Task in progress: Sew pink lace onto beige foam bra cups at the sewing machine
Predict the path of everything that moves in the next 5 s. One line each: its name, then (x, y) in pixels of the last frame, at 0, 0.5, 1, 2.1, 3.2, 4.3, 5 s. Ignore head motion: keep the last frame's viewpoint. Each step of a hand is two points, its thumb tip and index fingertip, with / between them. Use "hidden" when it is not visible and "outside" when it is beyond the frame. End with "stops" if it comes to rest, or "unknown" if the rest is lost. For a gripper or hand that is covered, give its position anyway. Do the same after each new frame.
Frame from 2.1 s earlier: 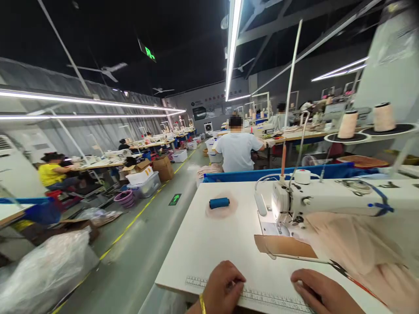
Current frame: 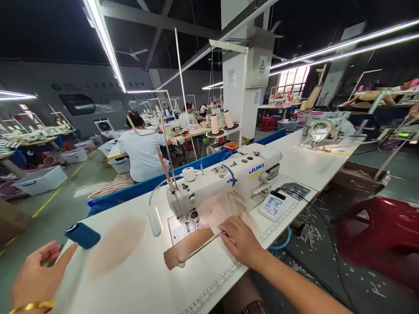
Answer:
right hand: (222, 236)/(218, 232) (203, 262)/(204, 265) (202, 259)/(197, 251) (185, 242)/(186, 243) stops

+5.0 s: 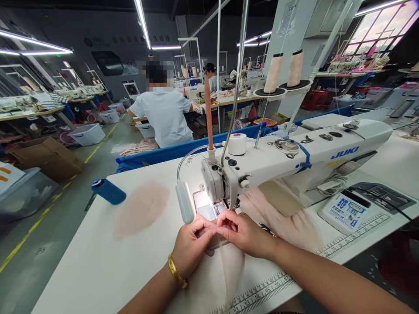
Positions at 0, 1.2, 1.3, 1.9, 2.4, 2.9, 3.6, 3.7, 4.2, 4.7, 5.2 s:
left hand: (218, 228)/(217, 235) (217, 229)/(221, 233) (216, 229)/(221, 233) (218, 225)/(217, 234) (219, 227)/(212, 234) (220, 228)/(215, 231) (218, 225)/(217, 229) (219, 226)/(222, 233) (217, 229)/(222, 231) (219, 229)/(222, 222) (220, 229)/(221, 219)
right hand: (217, 229)/(220, 231) (225, 223)/(223, 229) (224, 222)/(222, 225) (221, 227)/(220, 227) (221, 226)/(222, 232) (222, 226)/(224, 232) (225, 220)/(225, 225) (225, 219)/(224, 223) (226, 222)/(223, 228) (229, 217)/(225, 221) (230, 217)/(224, 220)

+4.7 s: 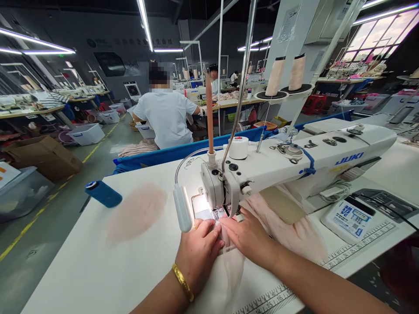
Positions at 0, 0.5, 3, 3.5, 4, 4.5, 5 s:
sheer pink lace piece: (227, 255) (228, 255) hidden (232, 246) (228, 249) (228, 247) (219, 233)

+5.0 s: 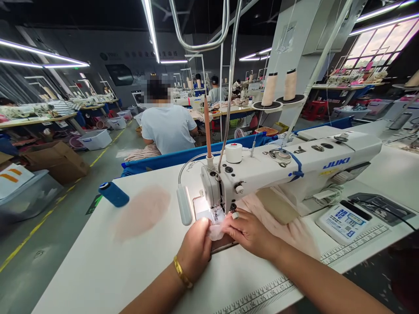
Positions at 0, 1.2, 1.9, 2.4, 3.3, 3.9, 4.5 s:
sheer pink lace piece: (217, 230) (217, 222) (217, 218) (217, 222) (224, 241) (223, 231) (218, 219)
left hand: (208, 234)/(211, 238) (215, 221)/(214, 231) (212, 221)/(214, 222) (215, 222)/(218, 227) (214, 241)/(224, 245) (211, 234)/(219, 228) (209, 221)/(214, 229)
right hand: (225, 228)/(224, 233) (226, 218)/(220, 222) (232, 213)/(225, 214) (227, 216)/(221, 217) (240, 238)/(234, 245) (232, 227)/(224, 232) (229, 216)/(235, 227)

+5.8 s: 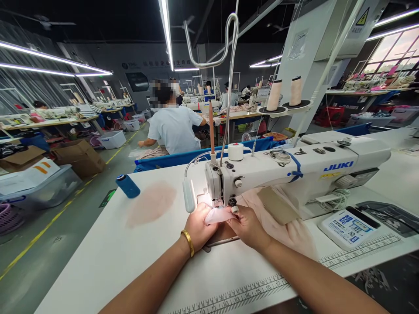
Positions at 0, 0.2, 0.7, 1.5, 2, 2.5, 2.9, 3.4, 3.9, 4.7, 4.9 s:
sheer pink lace piece: (219, 215) (219, 215) (218, 214) (218, 213) (219, 215) (223, 233) (223, 233) (224, 231) (221, 227) (218, 217) (219, 218)
left hand: (214, 219)/(218, 218) (213, 218)/(219, 218) (216, 218)/(219, 214) (209, 219)/(217, 217) (216, 217)/(219, 220) (213, 229)/(222, 231) (211, 228)/(221, 231) (213, 228)/(222, 232) (210, 223)/(216, 226) (215, 223)/(210, 231) (219, 225)/(210, 234)
right hand: (226, 213)/(226, 222) (226, 213)/(227, 222) (226, 215)/(225, 223) (227, 212)/(227, 218) (228, 214)/(228, 222) (229, 237)/(227, 236) (231, 230)/(226, 235) (232, 230)/(231, 235) (227, 223)/(220, 227) (227, 215)/(225, 221) (226, 216)/(225, 225)

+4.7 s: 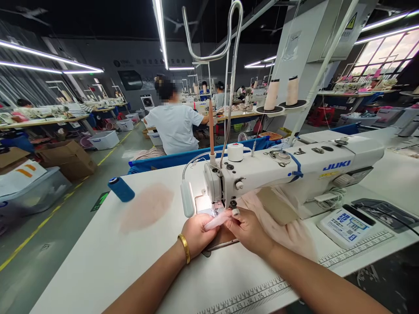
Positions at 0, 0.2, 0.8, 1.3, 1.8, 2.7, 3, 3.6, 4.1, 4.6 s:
sheer pink lace piece: (218, 221) (220, 221) (223, 235) (222, 231) (218, 226) (218, 221) (218, 221) (220, 230) (220, 229) (218, 224)
left hand: (215, 226)/(210, 236) (219, 229)/(210, 238) (214, 244)/(218, 255) (213, 234)/(218, 241) (212, 225)/(216, 229) (215, 225)/(214, 229) (214, 223)/(212, 229) (217, 234)/(218, 242) (214, 234)/(220, 241) (213, 229)/(221, 232)
right hand: (227, 218)/(225, 224) (226, 220)/(225, 228) (230, 241)/(239, 247) (230, 234)/(237, 239) (226, 226)/(222, 231) (225, 217)/(229, 230) (223, 217)/(226, 229) (224, 235)/(228, 240) (226, 237)/(231, 241) (227, 228)/(228, 233)

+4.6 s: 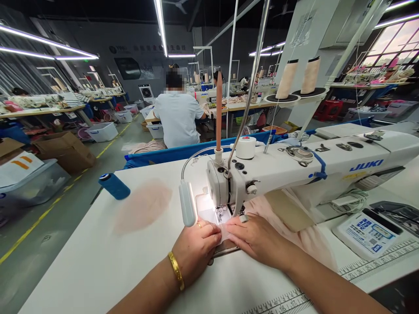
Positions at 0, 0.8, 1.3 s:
sheer pink lace piece: (222, 229) (220, 221) (221, 220)
left hand: (216, 236)/(225, 240) (213, 227)/(220, 231) (214, 229)/(219, 228)
right hand: (232, 234)/(233, 239) (232, 227)/(225, 221) (233, 225)/(225, 220)

